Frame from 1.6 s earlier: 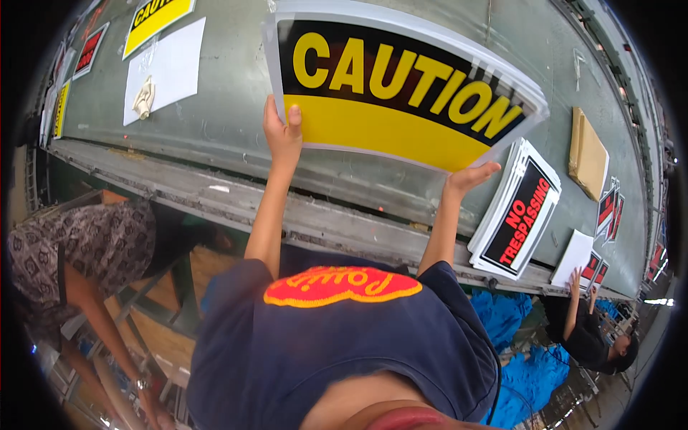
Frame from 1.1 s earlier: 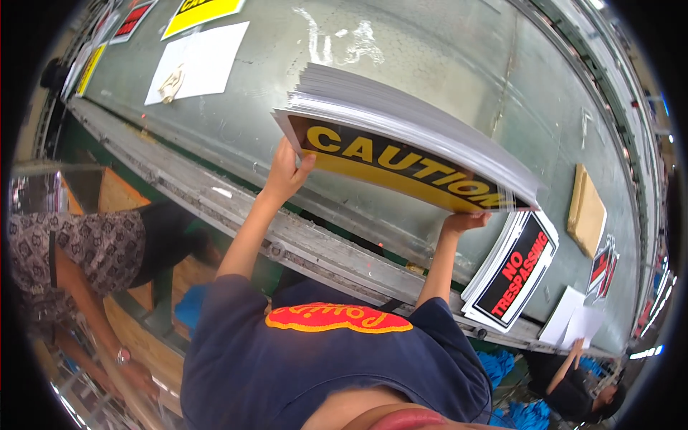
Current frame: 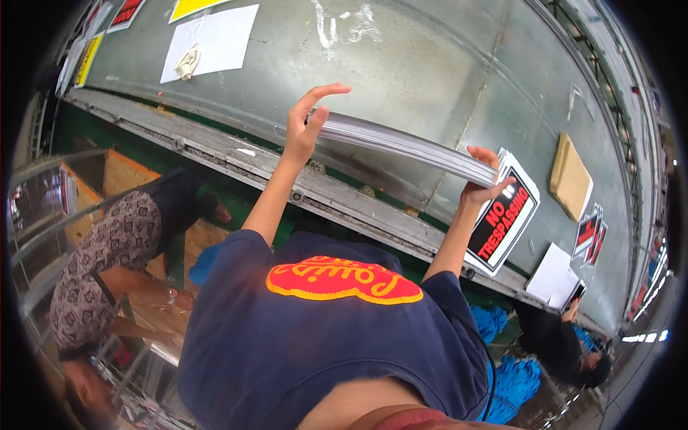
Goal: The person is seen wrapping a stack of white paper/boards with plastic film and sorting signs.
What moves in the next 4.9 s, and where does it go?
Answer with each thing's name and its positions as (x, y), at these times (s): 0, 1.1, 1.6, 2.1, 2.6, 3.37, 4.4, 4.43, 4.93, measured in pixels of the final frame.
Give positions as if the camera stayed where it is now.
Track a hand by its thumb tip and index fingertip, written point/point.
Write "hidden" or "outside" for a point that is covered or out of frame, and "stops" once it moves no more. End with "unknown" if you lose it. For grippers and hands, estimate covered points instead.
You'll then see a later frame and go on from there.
stack of yellow caution signs: (406, 146) (426, 147) (432, 140) (424, 141) (410, 141) (397, 141) (415, 128) (416, 128) (421, 127)
white paper sheet: hidden hidden (589, 205) (589, 205) (589, 205) (601, 216) (435, 219) (437, 218) (482, 183)
left hand: (316, 109)/(335, 84) (381, 115)/(380, 90) (438, 157)/(447, 131) (402, 137)/(421, 109) (394, 135)/(416, 102) (375, 144)/(403, 109) (450, 135)/(452, 118) (453, 133)/(454, 118) (444, 151)/(460, 123)
right hand: (517, 184)/(483, 151) (494, 159)/(483, 153) (513, 177)/(506, 165) (570, 235)/(570, 235) (559, 256)/(562, 262) (602, 233)/(602, 238) (434, 203)/(427, 179) (433, 194)/(424, 171) (443, 164)/(446, 158)

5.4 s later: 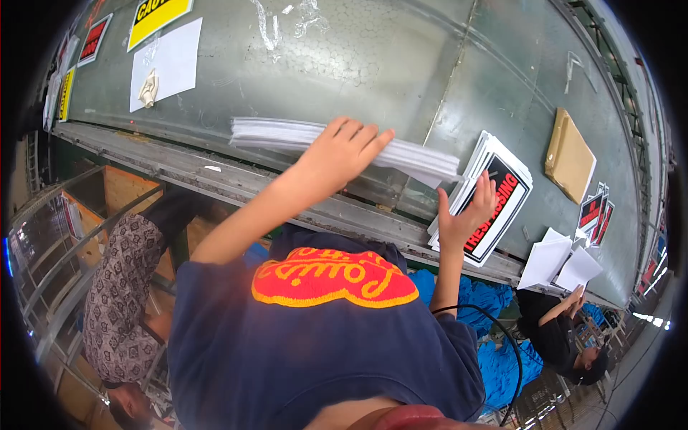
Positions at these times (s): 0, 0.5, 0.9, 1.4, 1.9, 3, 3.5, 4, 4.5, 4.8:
stack of yellow caution signs: (344, 145) (334, 149) (316, 157) (324, 150) (390, 147) (345, 161) (337, 141) (330, 154) (331, 157) (329, 161)
white paper sheet: (414, 172) (397, 189) (376, 193) (347, 194) (394, 163) (338, 172) (354, 170) (287, 181) (285, 179) (282, 180)
white paper sheet: hidden hidden hidden hidden (611, 212) (615, 189) (564, 71) (436, 21) outside (394, 16)
left hand: (359, 157)/(391, 133) (356, 176)/(381, 146) (358, 173)/(380, 146) (359, 165)/(381, 139) (363, 150)/(394, 126) (312, 174)/(341, 139) (338, 151)/(365, 129) (364, 167)/(374, 151) (366, 171)/(377, 153) (362, 173)/(376, 153)
right hand: (447, 190)/(480, 178) (427, 215)/(423, 213) (413, 208)/(409, 207) (408, 199)/(411, 195) (533, 214)/(540, 211) (623, 200)/(623, 205) (595, 88)/(617, 57) outside outside (471, 46)/(446, 35)

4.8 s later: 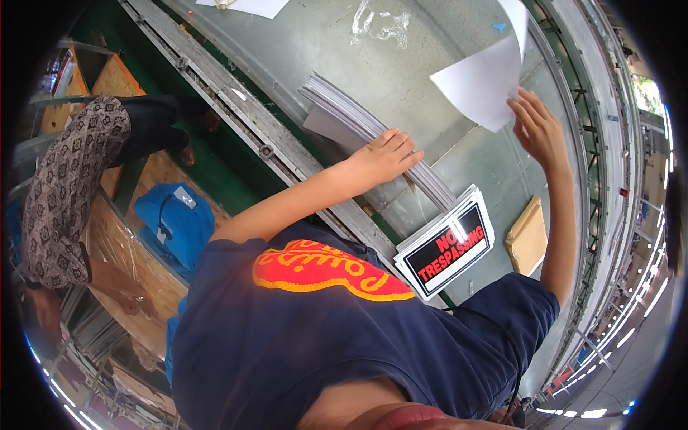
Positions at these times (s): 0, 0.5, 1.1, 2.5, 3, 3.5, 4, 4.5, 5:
stack of yellow caution signs: (378, 140) (378, 139) (387, 146) (391, 139) (380, 143) (372, 139) (411, 111) (398, 126) (401, 123)
white paper sheet: (339, 131) (380, 157) (417, 204) (426, 189) (432, 188) (343, 146) (388, 126) (389, 136) (390, 132)
white paper sheet: (489, 73) (434, 106) (433, 144) (441, 116) (439, 120) (396, 114) (441, 64) (461, 98) (462, 101)
left hand: (400, 162)/(420, 152) (398, 164)/(415, 153) (387, 168)/(424, 166) (399, 161)/(432, 153) (395, 154)/(433, 150) (356, 156)/(353, 109) (358, 85)/(361, 45) (382, 83)/(375, 74) (405, 74)/(393, 66)
right hand: (521, 116)/(513, 102) (472, 155)/(468, 135) (481, 166)/(479, 160) (455, 124)/(438, 118) (423, 197)/(438, 175) (428, 184)/(433, 175) (422, 185)/(433, 179) (420, 184)/(429, 179) (435, 174)/(434, 176)

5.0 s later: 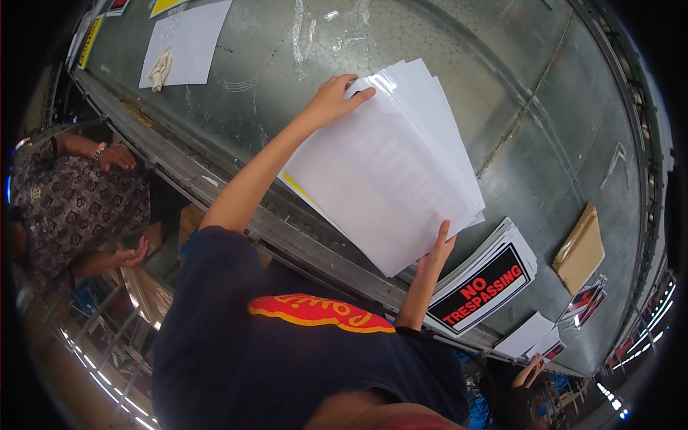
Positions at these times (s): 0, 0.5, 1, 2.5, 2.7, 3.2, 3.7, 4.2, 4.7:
stack of yellow caution signs: (387, 163) (394, 152) (358, 195) (335, 190) (317, 206) (289, 231) (274, 239) (290, 218) (286, 216)
white paper sheet: (374, 181) (373, 168) (326, 210) (302, 203) hidden hidden hidden hidden hidden
white paper sheet: (457, 134) (449, 113) (431, 156) (323, 127) (323, 173) (311, 205) (296, 203) (307, 189) (306, 184)
left hand: (372, 93)/(358, 80) (365, 97)/(351, 89) (272, 171)/(261, 122) (259, 174)/(265, 119) (250, 170)/(254, 129) (233, 158)/(243, 151) (232, 157)/(238, 147) (230, 152)/(243, 141) (237, 143)/(248, 130)
right hand: (446, 222)/(450, 214) (453, 230)/(454, 230) (424, 292)/(451, 268) (414, 299)/(432, 273) (418, 272)/(425, 256) (395, 290)/(398, 258) (415, 293)/(384, 246) (399, 260)/(400, 244) (387, 259)/(396, 250)

